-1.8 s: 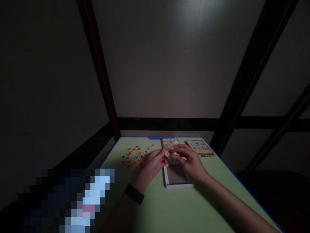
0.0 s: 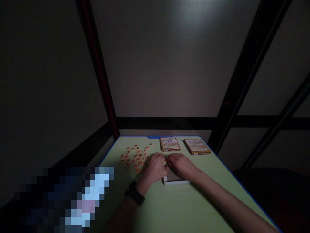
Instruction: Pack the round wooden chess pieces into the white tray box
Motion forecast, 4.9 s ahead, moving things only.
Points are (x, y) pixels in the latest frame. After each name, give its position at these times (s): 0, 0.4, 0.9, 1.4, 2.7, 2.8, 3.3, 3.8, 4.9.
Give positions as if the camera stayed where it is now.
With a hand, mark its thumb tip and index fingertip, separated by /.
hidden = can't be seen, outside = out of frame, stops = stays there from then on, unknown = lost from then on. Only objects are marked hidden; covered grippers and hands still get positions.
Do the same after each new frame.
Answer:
round wooden chess piece: hidden hidden hidden hidden hidden hidden hidden (158, 153) (159, 165)
round wooden chess piece: hidden hidden hidden hidden hidden hidden (144, 146) (166, 150) hidden
left hand: (164, 165)/(166, 161) (164, 164)/(166, 162) (164, 164)/(166, 161) (164, 164)/(167, 161) (136, 158)/(139, 159) (135, 158)/(139, 159) (139, 150)/(141, 149) (159, 148)/(159, 152) (160, 166)/(161, 163)
right hand: (170, 163)/(169, 164) (172, 164)/(168, 163) (172, 163)/(168, 164) (173, 163)/(168, 162) (146, 155)/(144, 156) (146, 156)/(144, 156) (145, 151)/(142, 147) (164, 152)/(162, 149) (169, 168)/(165, 167)

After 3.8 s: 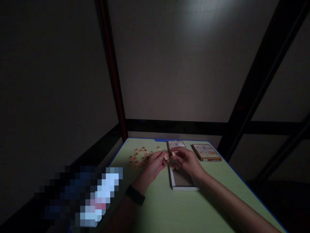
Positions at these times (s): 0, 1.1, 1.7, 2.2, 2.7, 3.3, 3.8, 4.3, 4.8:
round wooden chess piece: (166, 157) (167, 169) (168, 170) (168, 170) hidden hidden hidden hidden hidden
round wooden chess piece: (173, 154) hidden (173, 172) stops
round wooden chess piece: hidden hidden hidden hidden hidden hidden (145, 151) (166, 153) (178, 172)
left hand: (168, 152)/(167, 156) (167, 170)/(169, 167) (173, 173)/(174, 170) (169, 175)/(172, 170) (167, 172)/(170, 166) (141, 167)/(143, 170) (130, 159)/(133, 158) (132, 158)/(134, 158) (147, 154)/(149, 154)
right hand: (172, 156)/(170, 153) (177, 173)/(173, 172) (178, 173)/(173, 171) (178, 173)/(173, 171) (181, 171)/(176, 170) (159, 154)/(153, 155) (149, 156)/(146, 158) (169, 156)/(163, 154) (182, 173)/(177, 172)

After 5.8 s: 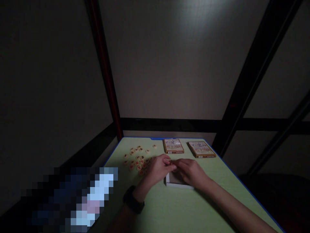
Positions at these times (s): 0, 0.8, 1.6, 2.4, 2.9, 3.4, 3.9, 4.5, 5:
round wooden chess piece: (170, 163) (169, 169) (169, 170) hidden hidden hidden hidden hidden hidden
round wooden chess piece: hidden hidden hidden (156, 161) (153, 160) (168, 166) (170, 174) (169, 175) hidden
left hand: (173, 168)/(172, 163) (171, 180)/(167, 179) (172, 176)/(166, 179) (134, 168)/(142, 164) (137, 167)/(140, 165) (145, 162)/(147, 163) (164, 159)/(165, 157) (165, 163)/(165, 162) (169, 167)/(169, 165)
right hand: (177, 168)/(171, 165) (176, 171)/(170, 169) (176, 171)/(171, 169) (172, 163)/(168, 163) (157, 162)/(154, 166) (172, 166)/(166, 169) (172, 178)/(171, 179) (172, 176)/(169, 175) (171, 169)/(165, 162)

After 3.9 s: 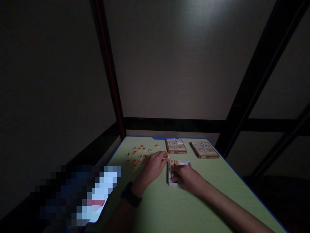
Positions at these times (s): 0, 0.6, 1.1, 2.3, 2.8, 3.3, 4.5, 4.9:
round wooden chess piece: (166, 159) (167, 161) (169, 163) (170, 179) (171, 178) (171, 178) hidden (171, 174)
round wooden chess piece: hidden hidden hidden hidden hidden hidden (143, 159) (176, 166)
round wooden chess piece: hidden hidden hidden hidden hidden hidden (139, 160) (155, 158)
left hand: (167, 158)/(168, 157) (167, 162)/(168, 162) (171, 167)/(171, 165) (168, 180)/(165, 185) (166, 184)/(167, 191) (158, 169)/(156, 174) (135, 165)/(138, 162) (153, 160)/(158, 157)
right hand: (174, 178)/(174, 178) (174, 176)/(171, 174) (174, 169)/(167, 162) (176, 178)/(172, 177) (176, 176)/(171, 172) (174, 177)/(171, 173) (148, 161)/(144, 161) (180, 168)/(175, 171)

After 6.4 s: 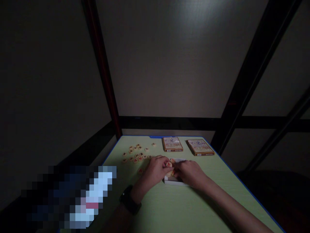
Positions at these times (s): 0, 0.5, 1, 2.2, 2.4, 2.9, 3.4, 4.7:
round wooden chess piece: (169, 164) (164, 159) (168, 163) (168, 170) (169, 170) (168, 171) hidden hidden
round wooden chess piece: hidden hidden hidden (141, 171) (141, 171) (141, 171) (141, 171) (169, 175)
left hand: (170, 168)/(170, 165) (166, 160)/(164, 161) (171, 164)/(168, 166) (170, 173)/(168, 169) (168, 173)/(168, 170) (159, 167)/(156, 165) (140, 173)/(141, 172) (169, 177)/(174, 178)
right hand: (177, 173)/(176, 171) (171, 176)/(172, 172) (174, 171)/(172, 166) (177, 174)/(174, 173) stops

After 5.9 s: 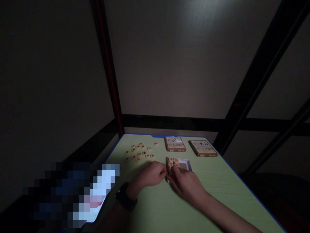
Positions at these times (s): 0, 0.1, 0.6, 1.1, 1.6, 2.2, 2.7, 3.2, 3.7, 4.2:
round wooden chess piece: hidden hidden hidden hidden (150, 169) (150, 170) (151, 167) (181, 170) (181, 163) (180, 167)
round wooden chess piece: hidden hidden hidden hidden hidden hidden hidden (144, 156) (172, 161) (175, 165)
left hand: (164, 172)/(165, 179) (164, 174)/(165, 180) (163, 174)/(163, 179) (164, 174)/(165, 181) (144, 155)/(145, 159) (133, 162)/(139, 158) (137, 159)/(140, 156) (141, 160)/(143, 156) (173, 163)/(175, 162) (176, 167)/(177, 163)
right hand: (171, 177)/(172, 174) (171, 178)/(172, 174) (185, 175)/(185, 171) (185, 177)/(183, 170) (184, 174)/(180, 168) (150, 174)/(149, 171) (151, 168)/(150, 166) (180, 172)/(178, 173) (180, 160)/(179, 165) (179, 168)/(182, 172)

